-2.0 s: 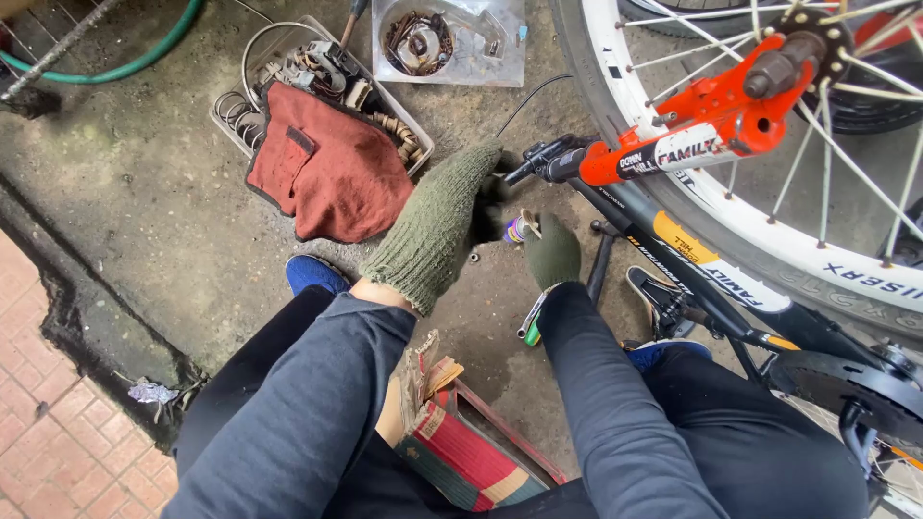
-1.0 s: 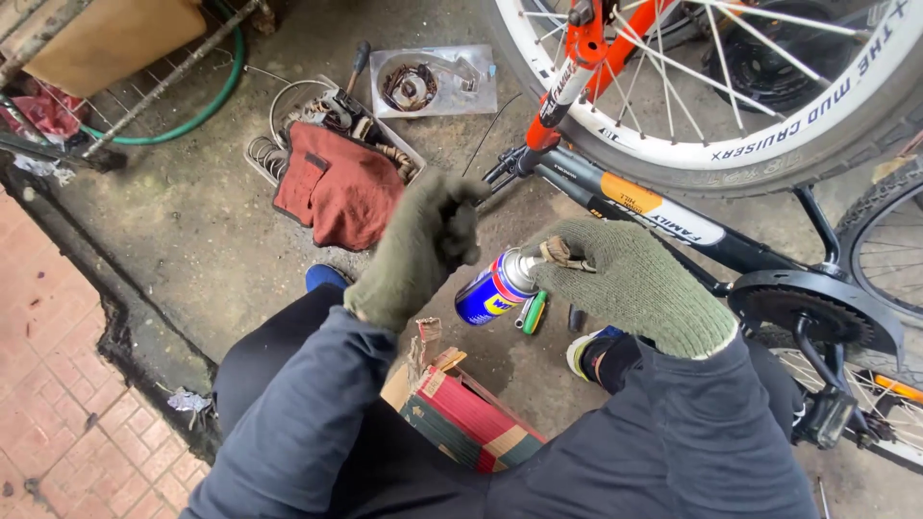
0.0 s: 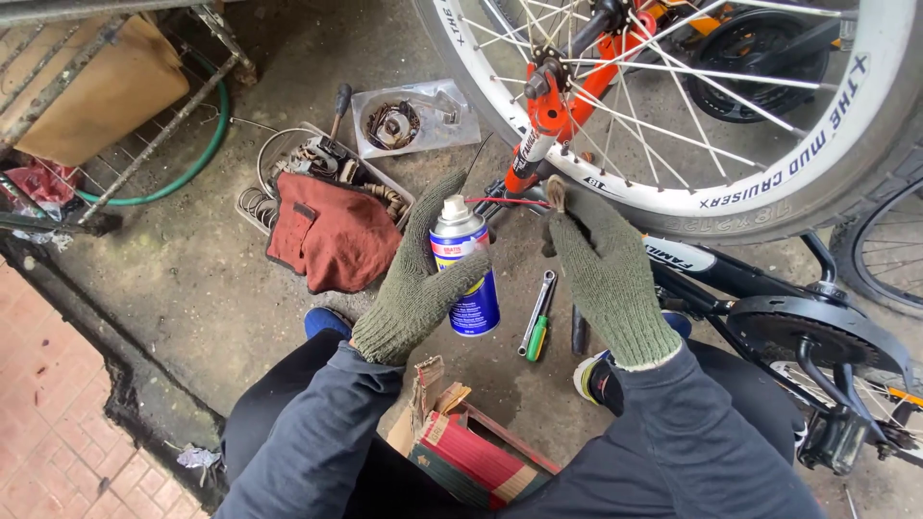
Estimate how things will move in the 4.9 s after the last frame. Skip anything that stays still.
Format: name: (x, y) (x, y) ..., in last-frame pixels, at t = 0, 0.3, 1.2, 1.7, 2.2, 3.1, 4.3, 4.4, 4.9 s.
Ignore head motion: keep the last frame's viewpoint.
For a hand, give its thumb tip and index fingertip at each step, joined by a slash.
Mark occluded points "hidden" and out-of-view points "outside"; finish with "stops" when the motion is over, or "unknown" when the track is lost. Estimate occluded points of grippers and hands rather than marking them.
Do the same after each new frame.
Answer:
blue WD-40 spray can with red straw: (466, 271) (448, 272) (462, 262) (451, 258) (455, 260) (467, 264) stops
dirty white and green toothbrush: (558, 208) (562, 192) (581, 241) (577, 260) (569, 253) (576, 247) (565, 252) stops
left hand: (486, 257)/(454, 180) (461, 245)/(427, 178) (457, 216)/(442, 169) (441, 208)/(490, 223) (452, 224)/(480, 225) (496, 244)/(439, 183) (494, 238)/(447, 195) (496, 236)/(444, 193) (498, 236)/(445, 187)
right hand: (542, 217)/(543, 187) (567, 203)/(564, 178) (578, 211)/(558, 215) (561, 210)/(554, 204) (552, 228)/(559, 165) (571, 229)/(572, 191) (560, 242)/(565, 185) stops

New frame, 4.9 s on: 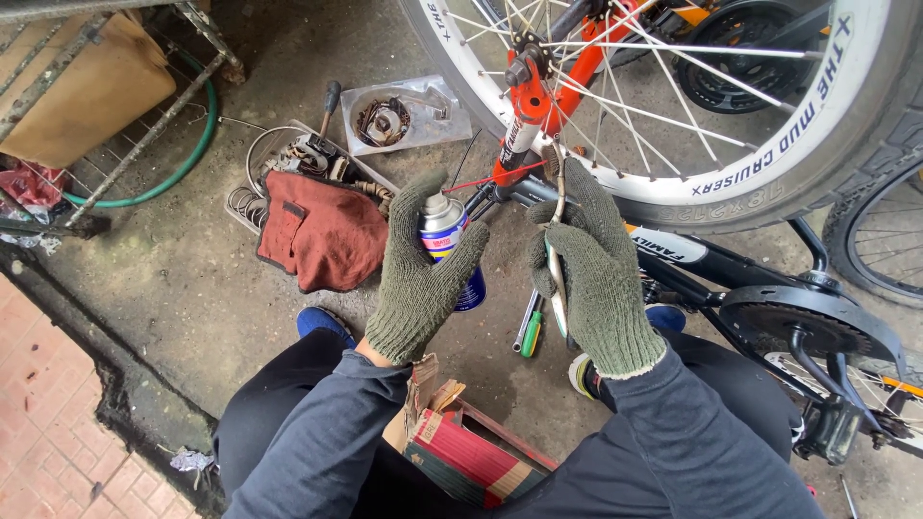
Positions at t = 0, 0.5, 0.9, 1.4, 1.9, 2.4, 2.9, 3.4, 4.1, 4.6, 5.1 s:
left hand: (486, 228)/(432, 179) (487, 234)/(450, 185) (487, 237)/(451, 192) (487, 238)/(446, 185) (487, 236)/(432, 191) (487, 236)/(437, 192) (485, 239)/(437, 194) (483, 242)/(441, 197) stops
right hand: (548, 228)/(558, 171) (543, 231)/(553, 177) (543, 227)/(550, 176) (537, 225)/(544, 175) (541, 230)/(547, 175) (543, 233)/(551, 175) (542, 233)/(551, 177) (541, 232)/(550, 173) (537, 226)/(536, 190) (542, 236)/(551, 156) (550, 214)/(549, 154)

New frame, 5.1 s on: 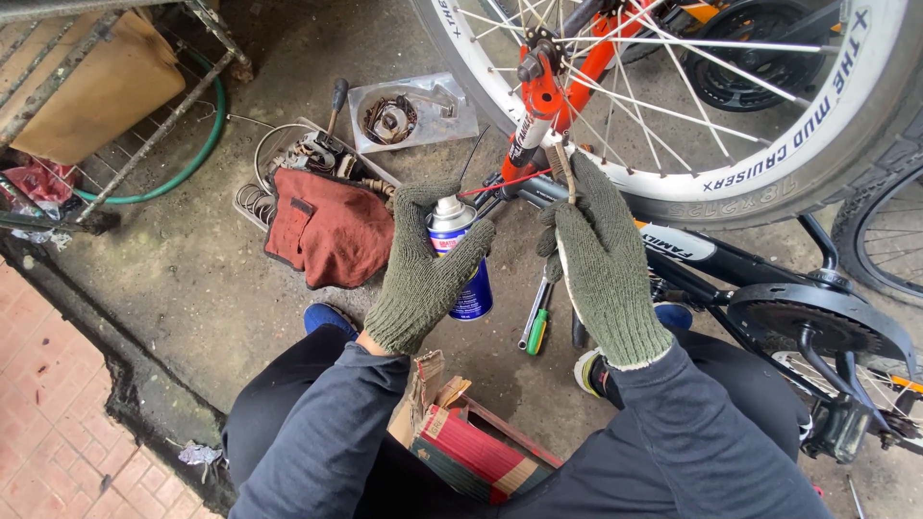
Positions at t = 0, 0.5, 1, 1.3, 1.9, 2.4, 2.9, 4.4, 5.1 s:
blue WD-40 spray can with red straw: (460, 259) (459, 256) (458, 253) (455, 252) (454, 251) (458, 257) (474, 273) (504, 253) (500, 256)
dirty white and green toothbrush: (562, 231) (563, 232) (561, 233) (559, 235) (560, 235) (562, 233) (541, 235) (483, 186) (463, 200)
left hand: (488, 229)/(450, 197) (485, 225)/(449, 192) (487, 220)/(450, 192) (483, 218)/(444, 191) (481, 217)/(446, 192) (486, 216)/(449, 189) (449, 193)/(486, 193) (446, 203)/(456, 194) (445, 202)/(467, 205)
right hand: (562, 208)/(562, 148) (563, 213)/(562, 152) (561, 218)/(560, 157) (558, 216)/(554, 157) (559, 214)/(555, 156) (565, 208)/(558, 169) (541, 229)/(549, 189) (482, 291)/(504, 200) (486, 287)/(486, 220)

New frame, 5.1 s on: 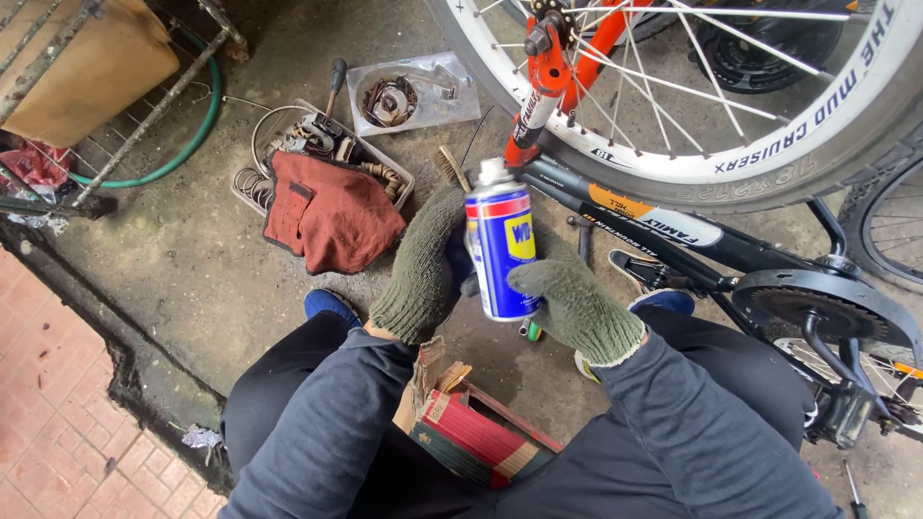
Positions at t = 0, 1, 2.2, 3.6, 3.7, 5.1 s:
blue WD-40 spray can with red straw: (502, 245) (570, 239) (593, 268) (548, 245) (548, 246) (540, 241)
dirty white and green toothbrush: (464, 187) (463, 212) (494, 226) (481, 224) (482, 225) (481, 240)
left hand: (445, 189)/(468, 192) (456, 166)/(474, 173) (509, 193)/(519, 165) (497, 210)/(490, 172) (498, 211)/(491, 172) (496, 222)/(497, 193)
right hand: (487, 277)/(488, 208) (584, 215)/(576, 173) (561, 267)/(623, 187) (506, 246)/(552, 172) (505, 243)/(546, 173) (498, 244)/(533, 185)

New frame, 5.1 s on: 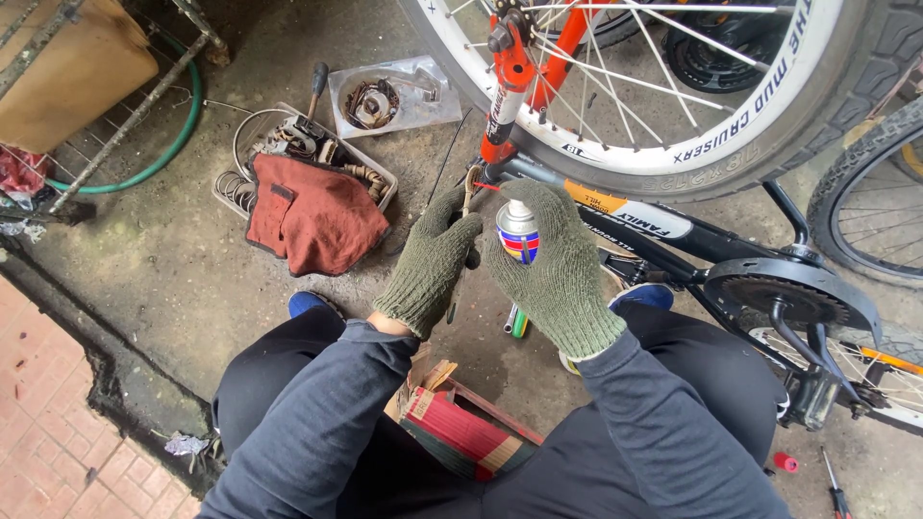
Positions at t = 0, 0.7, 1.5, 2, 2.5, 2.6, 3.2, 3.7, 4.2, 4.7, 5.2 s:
blue WD-40 spray can with red straw: (519, 236) (516, 243) (496, 247) (489, 276) (484, 298) stops
dirty white and green toothbrush: (463, 238) (461, 247) (434, 236) (428, 233) (424, 233) (428, 233) (433, 233) (455, 240) (475, 246) (483, 220) (502, 222)
small metal ring: hidden hidden hidden hidden hidden hidden hidden hidden hidden (499, 213) (526, 194)
left hand: (477, 220)/(478, 192) (479, 228)/(483, 209) (439, 204)/(442, 199) (429, 196)/(434, 181) (423, 192)/(427, 192) (430, 194)/(435, 193) (438, 195)/(443, 180) (462, 207)/(466, 190) (487, 205)/(492, 187) (478, 200)/(482, 179) (514, 209)/(516, 176)
right hand: (479, 241)/(511, 181) (480, 241)/(515, 179) (477, 249)/(505, 201) (479, 280)/(496, 253) (486, 307)/(495, 287) (484, 304)/(498, 282) (463, 255)/(474, 245) (485, 242)/(498, 202) (497, 259)/(486, 218) (495, 218)/(505, 206) (523, 199)/(530, 190)

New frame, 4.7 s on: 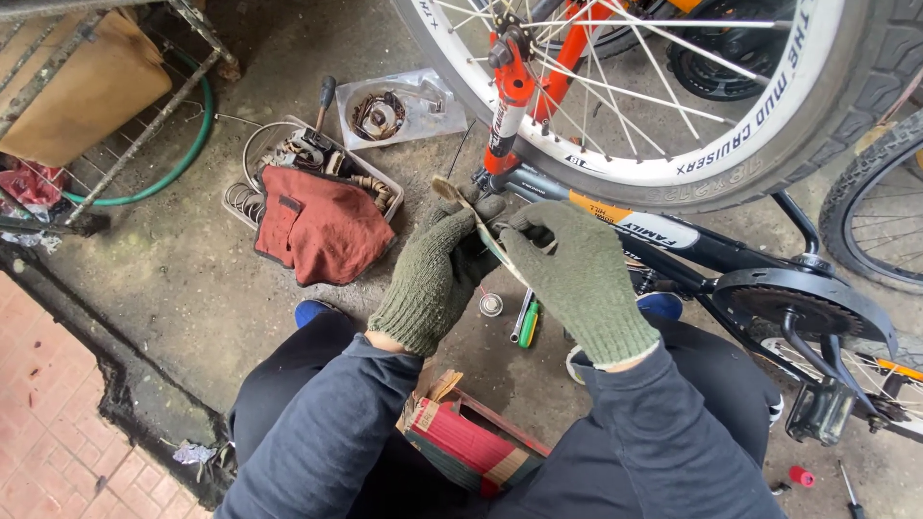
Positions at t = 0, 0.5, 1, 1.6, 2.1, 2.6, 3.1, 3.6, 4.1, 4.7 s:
dirty white and green toothbrush: (485, 235) (504, 238) (517, 227) (512, 237) (550, 246) (530, 231) (520, 226) (530, 228) (523, 231) (514, 232)
small metal ring: (500, 228) (528, 209) (528, 218) (512, 211) (499, 205) (510, 214) (500, 206) (492, 192) (490, 191) hidden
left hand: (479, 215)/(484, 194) (515, 225)/(517, 191) (517, 216)/(524, 203) (520, 215)/(533, 204) (490, 204)/(500, 199) (501, 202)/(507, 208) (498, 196)/(497, 178) (498, 196)/(490, 165) (497, 196)/(489, 167) (479, 191)/(471, 160)
right hand: (496, 233)/(507, 221) (525, 214)/(532, 205) (524, 228)/(540, 216) (510, 232)/(520, 199) (555, 196)/(558, 180) (527, 225)/(525, 186) (517, 247)/(513, 207) (493, 231)/(508, 174) (495, 231)/(505, 188) (498, 237)/(488, 190)

